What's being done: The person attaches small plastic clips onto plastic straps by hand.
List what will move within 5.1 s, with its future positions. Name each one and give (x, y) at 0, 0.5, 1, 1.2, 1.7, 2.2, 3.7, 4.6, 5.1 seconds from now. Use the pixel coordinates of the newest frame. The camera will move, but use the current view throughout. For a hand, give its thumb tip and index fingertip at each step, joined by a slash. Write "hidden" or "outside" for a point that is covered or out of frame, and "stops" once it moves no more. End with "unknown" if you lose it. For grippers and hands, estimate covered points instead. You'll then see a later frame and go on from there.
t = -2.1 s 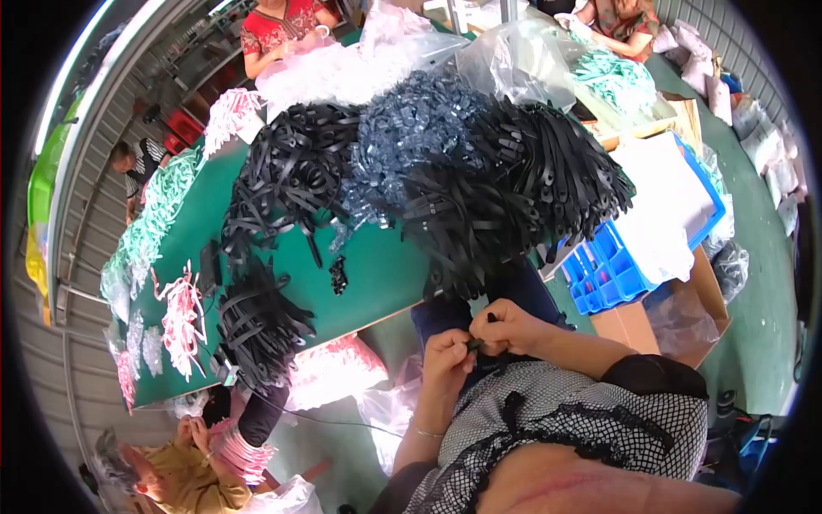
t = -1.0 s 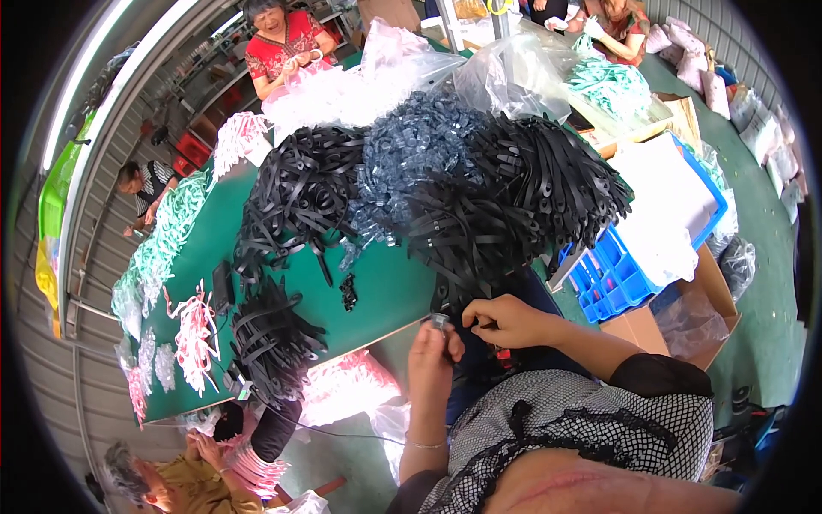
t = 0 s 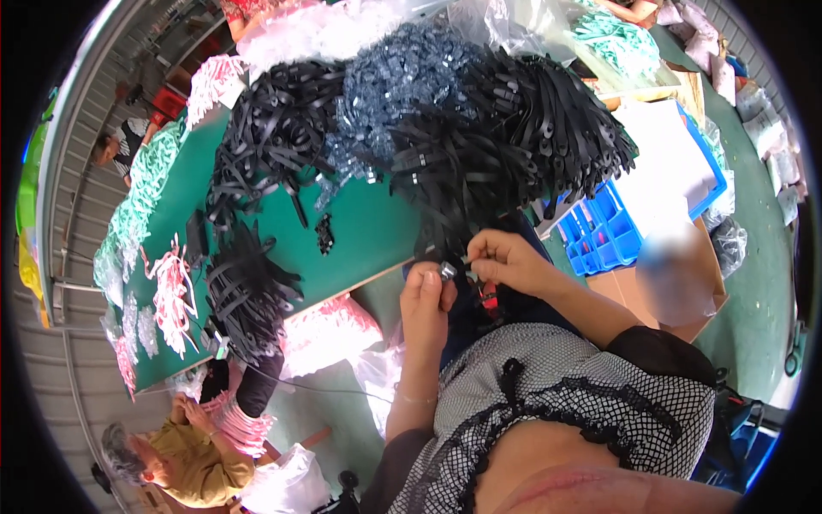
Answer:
black plastic strap: (464, 266) (462, 280) (461, 275) (462, 278) (461, 280) (463, 279) (474, 297) (484, 311) (482, 283)
translucent blue-grey plastic clip: (447, 271) (450, 275) (451, 277) (446, 281) (445, 282) (452, 281) hidden (471, 316) (470, 295)
left hand: (427, 271)/(441, 272) (430, 271)/(451, 282) (431, 270)/(454, 284) (426, 275)/(449, 289) (424, 275)/(449, 289) (428, 273)/(454, 287) (467, 296)/(460, 292) (460, 312)/(472, 317) (463, 297)/(477, 300)
right hand: (475, 267)/(473, 260) (465, 270)/(458, 273) (461, 269)/(460, 273) (464, 268)/(463, 273) (466, 269)/(465, 276) (465, 272)/(465, 279) (473, 308)/(467, 288) (496, 305)/(512, 319) (481, 300)/(472, 283)

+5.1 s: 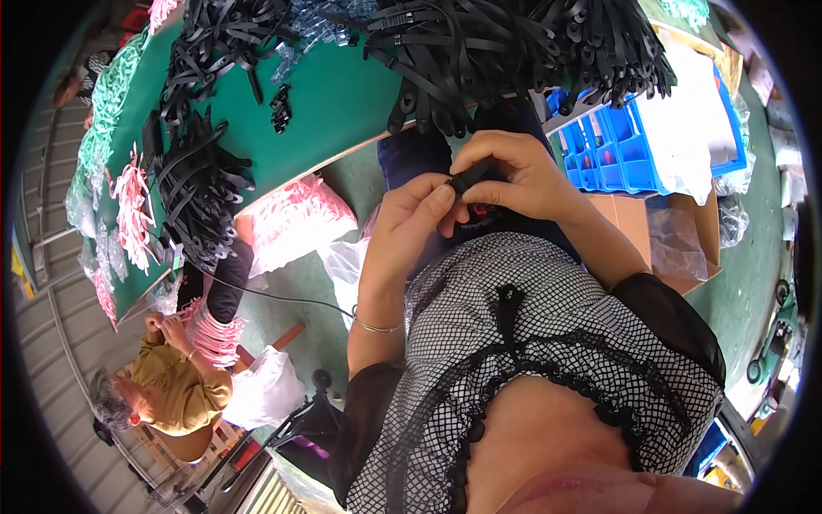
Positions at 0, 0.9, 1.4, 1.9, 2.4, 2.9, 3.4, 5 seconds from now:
black plastic strap: (474, 173) (484, 218) hidden hidden hidden hidden hidden hidden
black plastic strap: hidden hidden hidden hidden hidden outside outside (488, 106)
left hand: (446, 187)/(465, 194) (401, 236)/(400, 217) (370, 55)/(349, 43) (331, 92)/(313, 86) (310, 71)/(301, 68) (347, 39)/(328, 40) (349, 43)/(335, 41) (408, 111)/(443, 125)
right hand: (471, 194)/(460, 170) (534, 213)/(531, 196) (508, 181)/(497, 164) (420, 0)/outside outside outside outside (491, 140)/(482, 112)

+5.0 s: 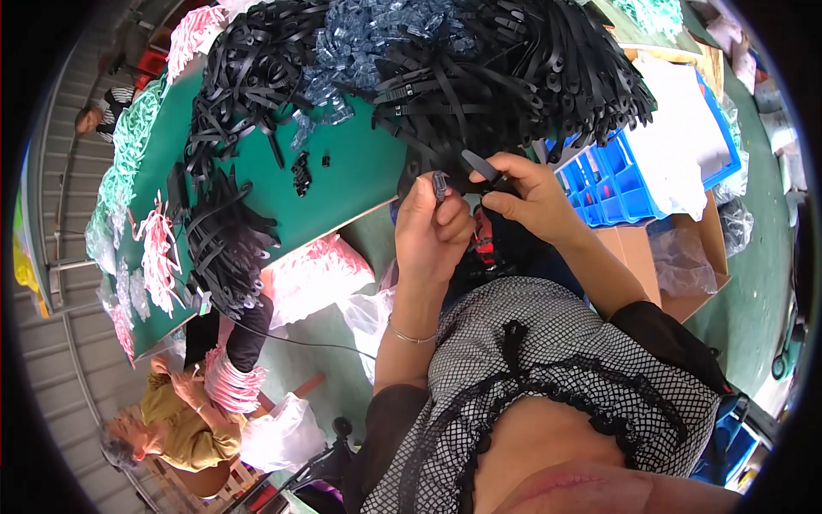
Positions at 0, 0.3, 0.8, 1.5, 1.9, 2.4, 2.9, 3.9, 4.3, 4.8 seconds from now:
black plastic strap: (482, 168) (482, 171) (483, 181) (473, 202) (471, 203) (471, 203) (471, 193) (469, 222) (490, 227) (487, 217)
translucent blue-grey plastic clip: (439, 185) (452, 191) (463, 198) (457, 218) hidden hidden hidden hidden (461, 226) (454, 220)
left hand: (414, 179)/(443, 190) (427, 183)/(458, 188) (457, 201)/(456, 196) (445, 217)/(451, 220) (450, 220)/(452, 226) (446, 225)/(448, 228) (451, 220)/(441, 211) (446, 225)/(463, 237) (449, 220)/(465, 234) (435, 214)/(458, 224)
right hand: (486, 198)/(476, 174) (481, 202)/(474, 176) (493, 188)/(483, 185) (470, 219)/(463, 204) (470, 223)/(460, 201) (469, 219)/(456, 200) (479, 184)/(472, 182) (474, 238)/(478, 226) (468, 239)/(462, 212) (465, 229)/(458, 206)

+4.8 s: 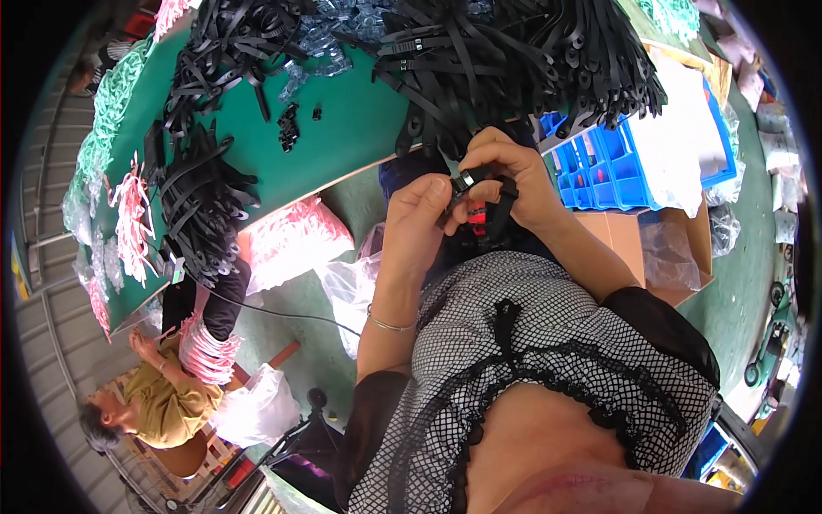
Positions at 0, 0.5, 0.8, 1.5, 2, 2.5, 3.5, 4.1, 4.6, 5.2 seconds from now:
black plastic strap: (495, 184) (493, 178) (475, 183) (466, 156) (466, 187) (467, 182) (475, 185) (464, 178) (480, 215) (481, 179)
translucent blue-grey plastic clip: hidden hidden (397, 160) (443, 173) (447, 186) (457, 178) (458, 190) hidden hidden (468, 189)
left hand: (439, 175)/(462, 189) (431, 180)/(456, 186) (395, 165)/(419, 162) (429, 171)/(457, 189) (426, 185)/(452, 206) (452, 179)/(461, 187) (448, 182)/(448, 188) (461, 189)/(447, 173) (472, 214)/(476, 223) (458, 186)/(474, 197)
right hand: (469, 195)/(463, 170) (470, 187)/(464, 164) (477, 172)/(466, 150) (483, 157)/(475, 164) (475, 175)/(466, 189) (473, 175)/(469, 179) (471, 202)/(465, 179) (472, 185)/(479, 179) (494, 205)/(512, 227) (482, 205)/(474, 174)

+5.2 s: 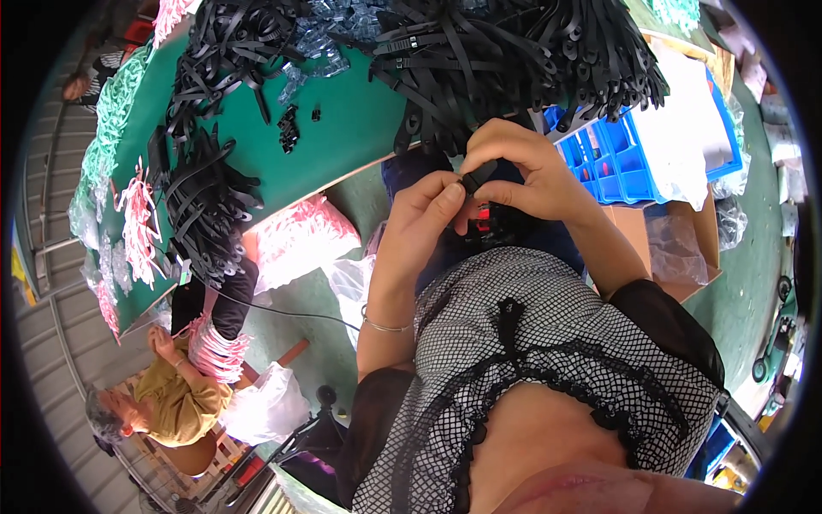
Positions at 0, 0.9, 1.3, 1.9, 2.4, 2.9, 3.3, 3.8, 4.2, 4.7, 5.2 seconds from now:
black plastic strap: (478, 176) (478, 227) hidden hidden hidden hidden hidden hidden hidden hidden hidden
black plastic strap: hidden hidden hidden hidden (448, 16) (506, 1) (507, 36) (501, 55) (464, 137) (466, 155) (486, 154)
translucent blue-grey plastic clip: hidden hidden hidden hidden hidden hidden hidden (391, 85) (427, 147) (430, 154) (456, 158)
left hand: (455, 183)/(472, 194) (423, 263)/(418, 241) (414, 228)/(408, 209) (325, 112)/(318, 108) (341, 107)/(340, 103) (305, 108)/(302, 103) (293, 87)/(282, 79) (375, 87)/(392, 76) (404, 132)/(433, 130) (401, 146)/(436, 154) (443, 153)/(450, 157)
right hand: (479, 202)/(471, 171) (521, 212)/(517, 197) (415, 98)/(424, 86) (434, 44)/(440, 34) (444, 21)/(450, 10) outside (497, 14)/outside (488, 66)/(470, 63) (480, 140)/(465, 139) (486, 147)/(477, 153) (478, 160)/(478, 143)

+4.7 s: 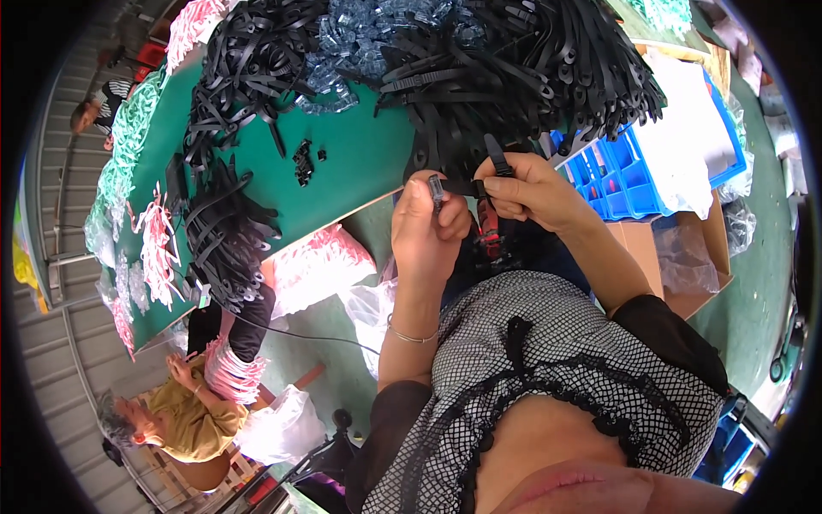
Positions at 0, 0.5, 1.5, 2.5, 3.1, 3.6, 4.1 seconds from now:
black plastic strap: (470, 188) (489, 185) (479, 202) (480, 211) (497, 201) (497, 224) (470, 212)
translucent blue-grey plastic clip: (435, 189) (461, 190) (456, 209) hidden hidden hidden (455, 222)
left hand: (408, 183)/(441, 189) (448, 187)/(455, 189) (445, 204)/(456, 205) (452, 221)/(459, 205) (473, 220)/(466, 208) (483, 237)/(480, 237) (433, 200)/(468, 221)
right hand: (488, 179)/(480, 185) (481, 192)/(481, 176) (480, 213)/(473, 196) (476, 220)/(465, 201) (480, 213)/(490, 219) (491, 226)/(499, 238) (474, 226)/(480, 214)

